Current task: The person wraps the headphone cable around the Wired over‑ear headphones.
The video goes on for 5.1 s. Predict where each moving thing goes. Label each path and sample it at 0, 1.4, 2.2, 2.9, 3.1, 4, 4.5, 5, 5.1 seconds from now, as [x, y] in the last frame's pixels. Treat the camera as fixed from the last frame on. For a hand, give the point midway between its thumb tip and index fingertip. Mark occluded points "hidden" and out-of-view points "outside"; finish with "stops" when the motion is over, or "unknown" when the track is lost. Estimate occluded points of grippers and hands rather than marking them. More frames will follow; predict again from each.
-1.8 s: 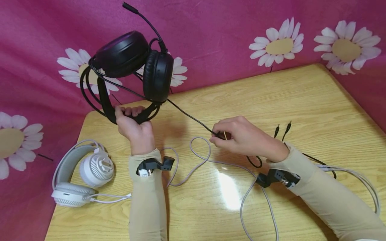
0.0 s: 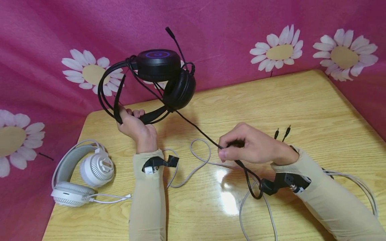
black wired over-ear headphones: [153, 84] [159, 91] [170, 95] [182, 103] [186, 108] [195, 119] [195, 120] [196, 124] [197, 126]
left hand: [129, 108] [128, 103] [141, 101] [152, 99] [156, 98] [167, 98] [165, 99] stops
right hand: [226, 155] [242, 160] [286, 139] [336, 116] [343, 107] [352, 97] [359, 96] [364, 92] [365, 89]

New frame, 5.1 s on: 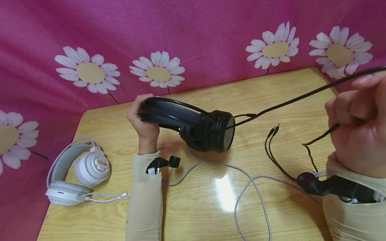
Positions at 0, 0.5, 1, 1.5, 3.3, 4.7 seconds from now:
black wired over-ear headphones: [191, 125] [193, 127] [198, 143] [189, 162] [171, 93] [184, 81]
left hand: [158, 98] [163, 109] [160, 114] [152, 113] [166, 105] [150, 102]
right hand: [357, 87] [355, 72] [337, 61] [273, 85] [219, 116] [212, 128]

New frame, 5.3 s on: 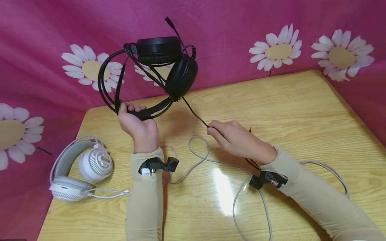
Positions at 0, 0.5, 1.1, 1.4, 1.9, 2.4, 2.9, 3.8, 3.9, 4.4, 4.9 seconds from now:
black wired over-ear headphones: [153, 75] [138, 75] [160, 79] [170, 82] [179, 84] [188, 87] [194, 91] [207, 105] [208, 107] [211, 120] [210, 121]
left hand: [132, 105] [122, 108] [133, 103] [141, 101] [149, 100] [156, 96] [162, 95] [176, 96] [176, 97] [174, 99] [168, 99]
right hand: [211, 131] [207, 144] [203, 152] [205, 149] [214, 136] [223, 131] [238, 127] [275, 101] [278, 97] [285, 88] [286, 86]

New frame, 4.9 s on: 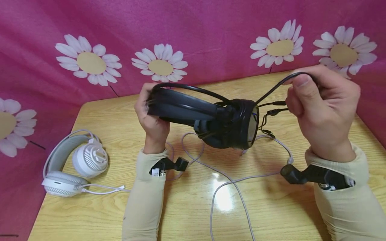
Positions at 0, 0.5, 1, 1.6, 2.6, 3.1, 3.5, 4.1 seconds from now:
black wired over-ear headphones: [208, 118] [198, 121] [204, 135] [213, 143] [229, 131] [228, 89] [220, 77] [203, 73]
left hand: [164, 94] [149, 92] [157, 95] [163, 99] [175, 101] [173, 96] [170, 96] [162, 97]
right hand: [289, 82] [284, 89] [278, 93] [263, 101] unknown

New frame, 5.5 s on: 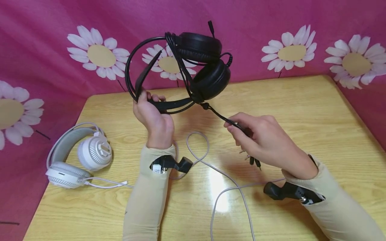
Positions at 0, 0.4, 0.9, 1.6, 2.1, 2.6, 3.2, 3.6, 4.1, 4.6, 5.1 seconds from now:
black wired over-ear headphones: [184, 71] [191, 78] [208, 87] [222, 105] [216, 100] [209, 99] [215, 111] [211, 114] [214, 132] [217, 142] [225, 148]
left hand: [150, 94] [158, 90] [173, 88] [197, 92] [187, 90] [179, 87] [186, 90] [185, 93] [189, 99] [188, 98] [195, 97]
right hand: [228, 131] [231, 132] [236, 127] [241, 118] [248, 118] [252, 116] [260, 106] [256, 108] [256, 136] [247, 140] [234, 138]

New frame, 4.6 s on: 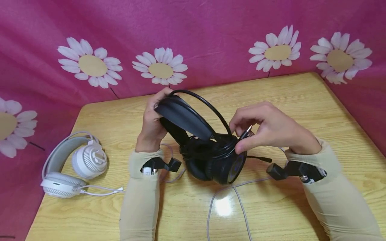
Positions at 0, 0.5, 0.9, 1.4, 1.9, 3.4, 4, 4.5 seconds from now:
black wired over-ear headphones: [205, 143] [213, 148] [217, 148] [217, 138] [208, 115] [189, 106] [183, 107] [182, 105]
left hand: [176, 102] [182, 101] [193, 102] [195, 100] [189, 104] [176, 105] [174, 106] [174, 103]
right hand: [233, 140] [220, 138] [221, 138] [212, 128] [194, 107] [203, 91] [206, 97] [201, 97]

